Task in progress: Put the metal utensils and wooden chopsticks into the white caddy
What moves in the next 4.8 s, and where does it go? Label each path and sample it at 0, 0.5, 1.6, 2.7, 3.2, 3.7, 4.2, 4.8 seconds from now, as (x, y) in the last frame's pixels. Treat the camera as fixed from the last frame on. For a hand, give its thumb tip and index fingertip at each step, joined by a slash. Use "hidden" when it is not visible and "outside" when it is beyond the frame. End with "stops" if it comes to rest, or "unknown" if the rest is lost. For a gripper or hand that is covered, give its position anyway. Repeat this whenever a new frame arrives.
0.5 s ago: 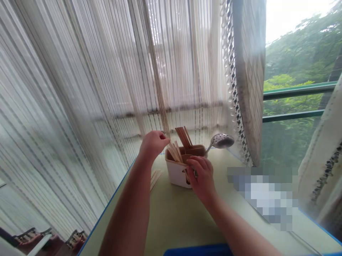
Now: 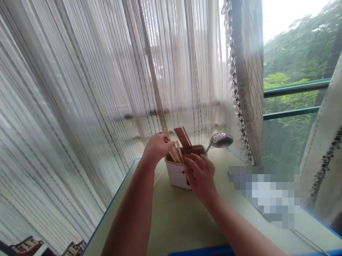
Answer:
light wooden chopstick: (174, 152) (173, 143) (160, 146) (170, 153) (170, 155) hidden hidden hidden
left hand: (174, 141)/(170, 143) (160, 124)/(160, 126) (147, 121)/(146, 121) (165, 141)/(164, 142) (168, 131)/(164, 133) (175, 139)/(171, 144) (142, 173)/(142, 170) (151, 186)/(148, 187)
right hand: (190, 168)/(186, 159) (189, 168)/(189, 158) (190, 168)/(190, 158) (190, 165)/(189, 155) (182, 165)/(185, 150) (181, 168)/(182, 154) (174, 195)/(172, 191) (173, 202)/(170, 195)

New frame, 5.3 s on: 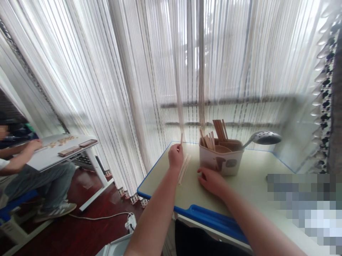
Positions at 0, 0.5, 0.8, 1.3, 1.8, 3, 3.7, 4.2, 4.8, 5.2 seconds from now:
light wooden chopstick: (181, 144) (186, 125) (195, 119) (197, 124) (205, 139) (203, 139) (204, 141) (202, 139) stops
left hand: (180, 146)/(181, 146) (184, 118)/(183, 119) (194, 111)/(191, 112) (199, 121)/(194, 122) (204, 132)/(198, 133) (200, 130)/(197, 129) (205, 130)/(202, 128) (197, 125)/(192, 119) (186, 156)/(179, 156) (184, 158)/(179, 157)
right hand: (200, 178)/(198, 173) (199, 174)/(197, 174) (200, 175)/(197, 173) (199, 175)/(196, 172) (199, 175)/(197, 173) (198, 174)/(199, 178) (199, 174)/(201, 180) (199, 172)/(199, 177) (199, 174)/(199, 177) (198, 174)/(197, 174)

